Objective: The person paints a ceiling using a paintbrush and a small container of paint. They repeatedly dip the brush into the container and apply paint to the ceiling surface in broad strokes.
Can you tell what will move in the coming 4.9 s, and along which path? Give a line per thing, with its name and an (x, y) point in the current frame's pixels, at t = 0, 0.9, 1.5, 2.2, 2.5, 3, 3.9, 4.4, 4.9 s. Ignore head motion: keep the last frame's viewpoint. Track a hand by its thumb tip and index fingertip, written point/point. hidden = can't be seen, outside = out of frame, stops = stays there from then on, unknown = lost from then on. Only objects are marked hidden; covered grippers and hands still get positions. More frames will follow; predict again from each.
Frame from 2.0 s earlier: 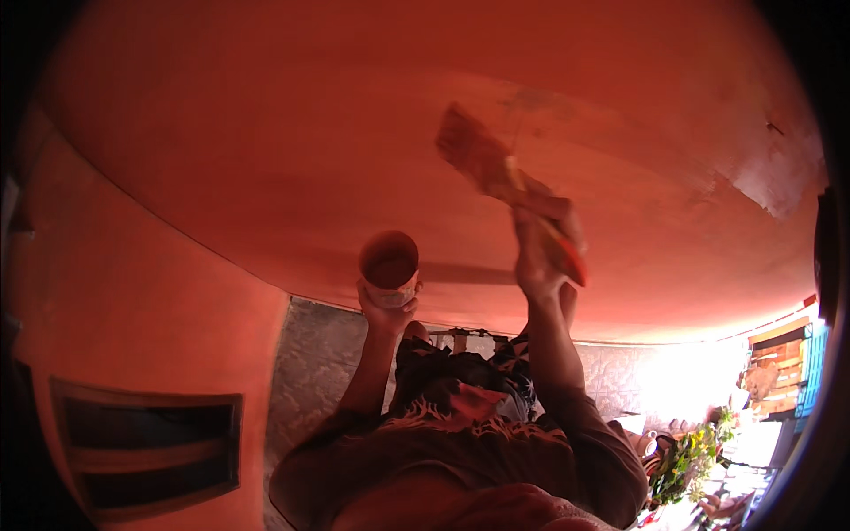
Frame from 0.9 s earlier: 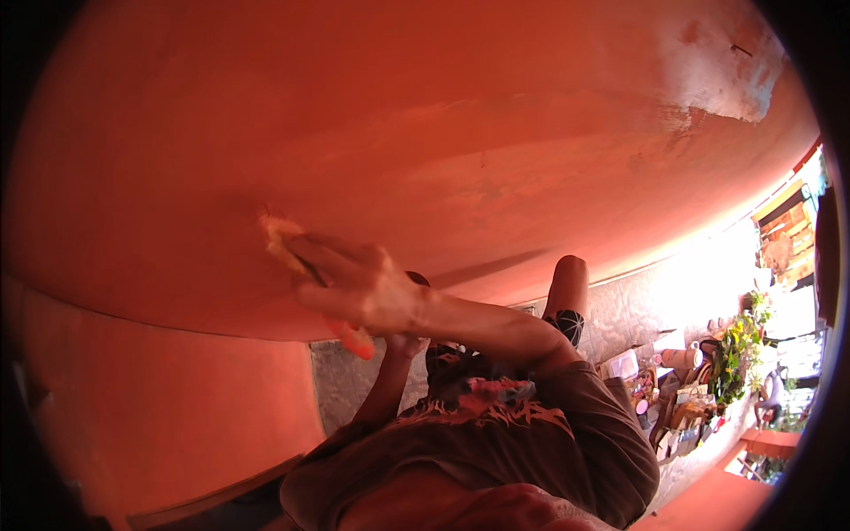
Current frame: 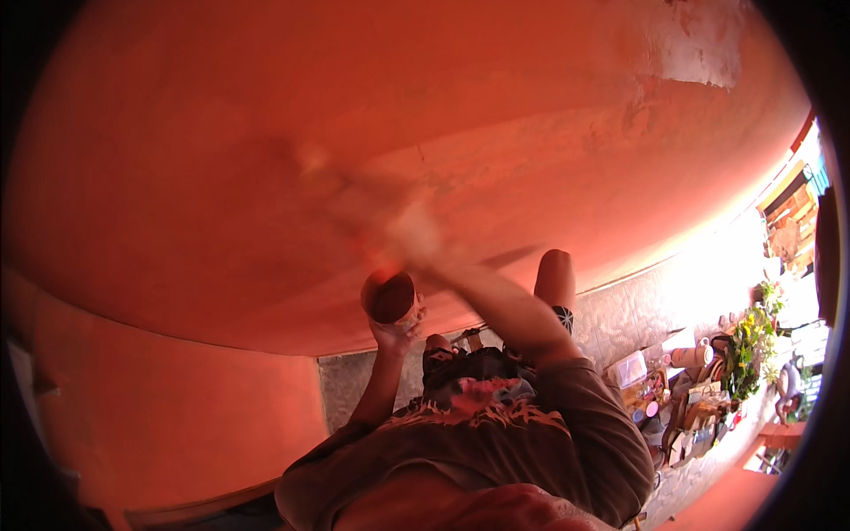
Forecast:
paintbrush with orange-tipped handle: (337, 202) (488, 123) (246, 251) (414, 162) (234, 257) (672, 128) (684, 117) (694, 133) (659, 116)
small round paint container: (392, 300) (399, 291) (410, 285) (407, 303) (394, 314) (412, 296) (442, 272) (454, 268) (461, 266)
left hand: (367, 301)/(405, 287) (373, 294)/(410, 278) (378, 303)/(405, 290) (379, 302)/(412, 290) (369, 307)/(397, 294) (385, 292)/(426, 279) (436, 266)/(465, 258) (446, 261)/(473, 258) (453, 258)/(482, 255)
right hand: (351, 236)/(329, 214) (464, 171)/(466, 142) (268, 291)/(231, 268) (398, 190)/(399, 167) (254, 276)/(215, 264) (663, 124)/(659, 121) (682, 122)/(681, 116) (689, 137)/(689, 132) (651, 122)/(654, 104)

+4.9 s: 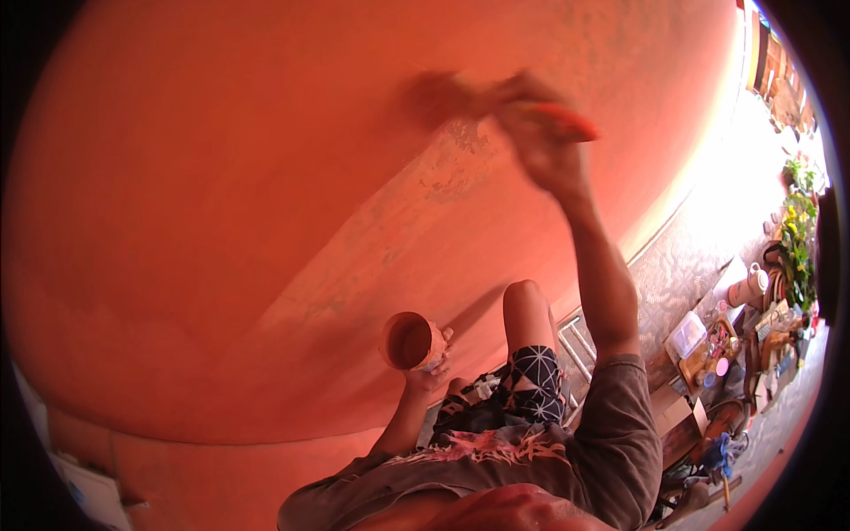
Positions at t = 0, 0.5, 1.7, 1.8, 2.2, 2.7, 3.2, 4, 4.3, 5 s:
paintbrush with orange-tipped handle: (502, 105) (401, 247) (627, 37) (558, 71) (654, 13) (487, 158) (533, 129) (474, 205) (618, 84) (616, 86)
small round paint container: (414, 342) (418, 344) (428, 324) (428, 325) (430, 321) (427, 328) (426, 333) (419, 337) (415, 346) (408, 348)
left hand: (405, 337)/(431, 324) (409, 341)/(435, 330) (431, 313)/(449, 308) (431, 315)/(450, 311) (431, 312)/(453, 308) (432, 317)/(452, 313) (429, 320)/(447, 316) (422, 328)/(439, 321) (415, 332)/(435, 325) (418, 331)/(431, 324)
right hand: (498, 120)/(482, 98) (417, 257)/(390, 237) (624, 39)/(622, 34) (562, 81)/(557, 72) (661, 9)/(658, 17) (505, 161)/(488, 154) (540, 135)/(528, 127) (477, 222)/(458, 208) (623, 96)/(611, 87) (625, 91)/(615, 88)

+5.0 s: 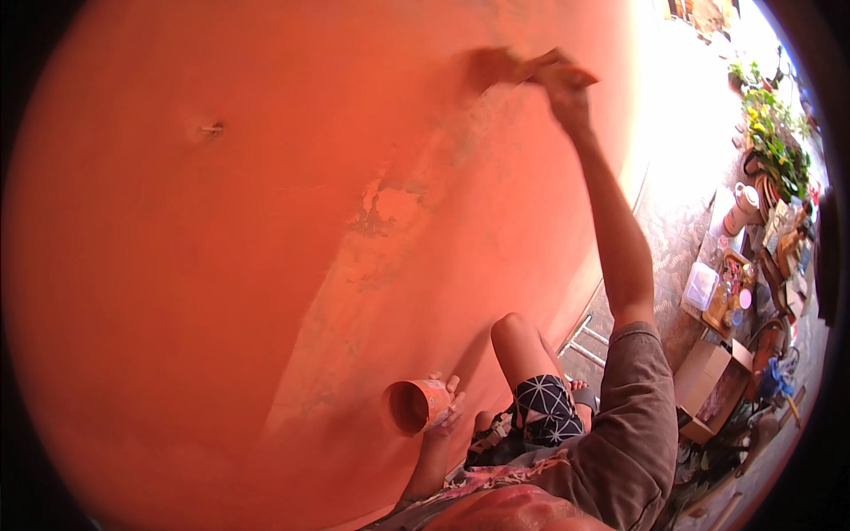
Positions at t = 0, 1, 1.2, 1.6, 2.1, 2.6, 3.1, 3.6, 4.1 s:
paintbrush with orange-tipped handle: (531, 70) (457, 130) (350, 328) (529, 68) (408, 334) (360, 412) (366, 402) (391, 403) (401, 397)
small round paint container: (416, 406) (426, 416) (422, 414) (424, 415) (425, 397) (427, 389) (437, 379) (442, 390) (449, 385)
left hand: (421, 387)/(431, 377) (421, 408)/(433, 394) (412, 413)/(428, 393) (406, 423)/(425, 394) (388, 410)/(406, 382) (393, 405)/(407, 375) (404, 399)/(414, 370) (405, 398)/(420, 367) (413, 385)/(427, 363)
right hand: (542, 71)/(531, 73) (458, 147)/(453, 144) (364, 345)/(349, 335) (535, 83)/(532, 76) (418, 323)/(425, 322) (370, 416)/(355, 413) (371, 406)/(364, 404) (396, 411)/(388, 406) (401, 403)/(396, 395)

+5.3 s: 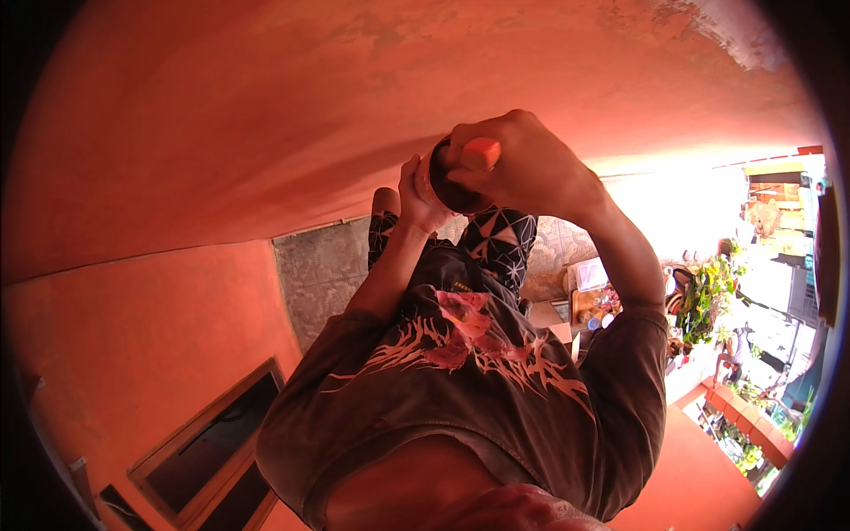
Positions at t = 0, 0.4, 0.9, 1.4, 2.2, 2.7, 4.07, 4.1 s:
paintbrush with orange-tipped handle: (465, 159) (531, 145) (575, 157) (593, 156) (597, 210) (604, 215) (463, 82) (445, 80)
small round paint container: (454, 175) (488, 165) (527, 170) (538, 171) (546, 198) (539, 208) (345, 167) (340, 170)
left hand: (410, 151)/(457, 136) (426, 149)/(474, 141) (472, 148)/(517, 143) (482, 145)/(528, 145) (502, 158)/(539, 161) (501, 165)/(542, 174) (318, 181)/(359, 154) (313, 184)/(352, 156)
right hand: (462, 167)/(460, 156) (527, 156)/(529, 146) (576, 151)/(580, 146) (592, 153)/(593, 151) (619, 218)/(591, 215) (631, 225)/(613, 219) (521, 107)/(510, 98) (504, 109)/(496, 102)

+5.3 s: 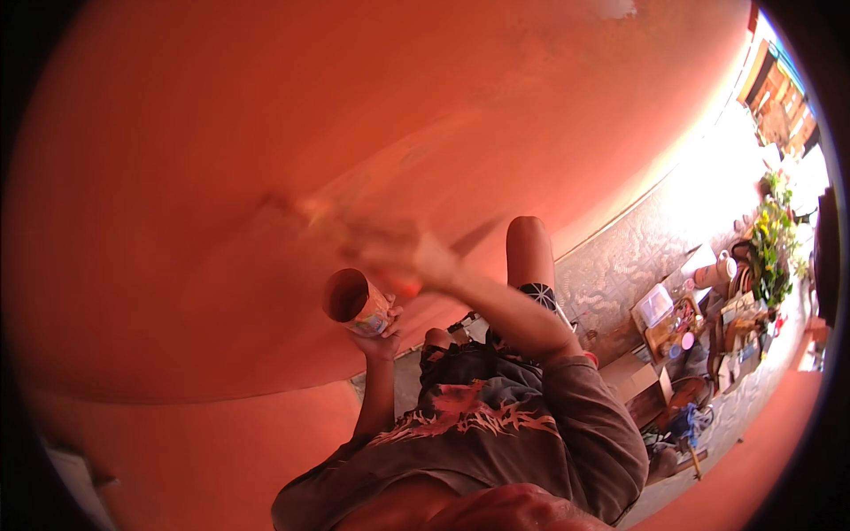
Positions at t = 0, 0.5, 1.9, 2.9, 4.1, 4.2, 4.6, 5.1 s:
paintbrush with orange-tipped handle: (339, 232) (557, 77) (388, 182) (606, 70) (486, 148) (532, 91) (527, 83) (508, 101)
small round paint container: (356, 301) (374, 284) (386, 287) (389, 274) (397, 269) (398, 268) (386, 284) (369, 304)
left hand: (344, 317)/(370, 293) (363, 294)/(396, 272) (380, 280)/(408, 267) (395, 267)/(415, 256) (403, 262)/(424, 252) (406, 259)/(427, 250) (381, 274)/(407, 262) (355, 300)/(380, 278)
right hand: (373, 269)/(346, 249) (554, 97)/(553, 84) (396, 220)/(370, 195) (615, 79)/(607, 74) (512, 161)/(505, 149) (551, 115)/(545, 101) (515, 110)/(525, 95) (520, 125)/(510, 107)

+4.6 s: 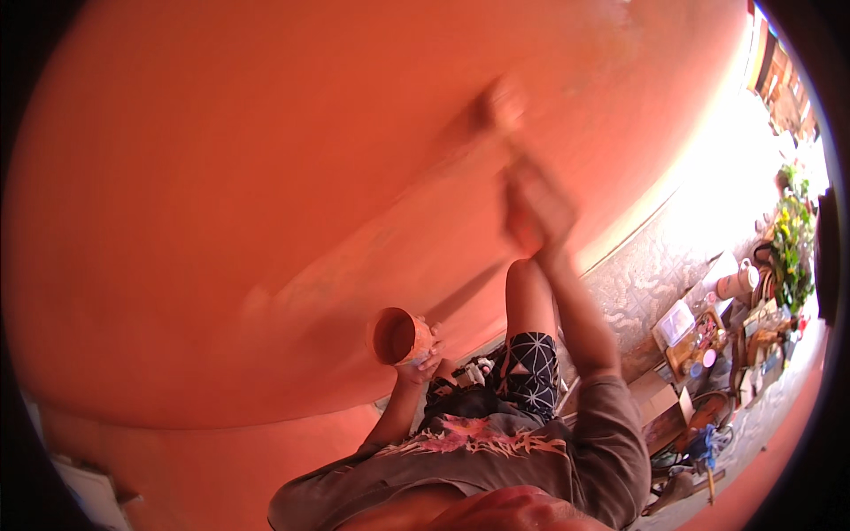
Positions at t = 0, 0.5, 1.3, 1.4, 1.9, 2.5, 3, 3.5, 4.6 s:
paintbrush with orange-tipped handle: (514, 153) (497, 173) (410, 214) (457, 200) (298, 307) (280, 346) (407, 239) (324, 277) (556, 195)
small round paint container: (401, 339) (386, 356) (368, 385) (369, 384) (375, 382) (381, 385) (376, 386) (370, 393) (381, 398)
left hand: (396, 329)/(420, 318) (374, 353)/(396, 333) (361, 387)/(372, 361) (365, 388)/(374, 361) (369, 382)/(379, 361) (378, 384)/(388, 366) (370, 383)/(383, 363) (363, 395)/(375, 371) (372, 396)/(388, 376)
right hand: (504, 182)/(512, 169) (510, 198)/(499, 180) (414, 242)/(417, 225) (451, 216)/(455, 212) (320, 319)/(303, 308) (293, 364)/(281, 352) (409, 262)/(409, 259) (341, 306)/(323, 284) (556, 200)/(561, 202)

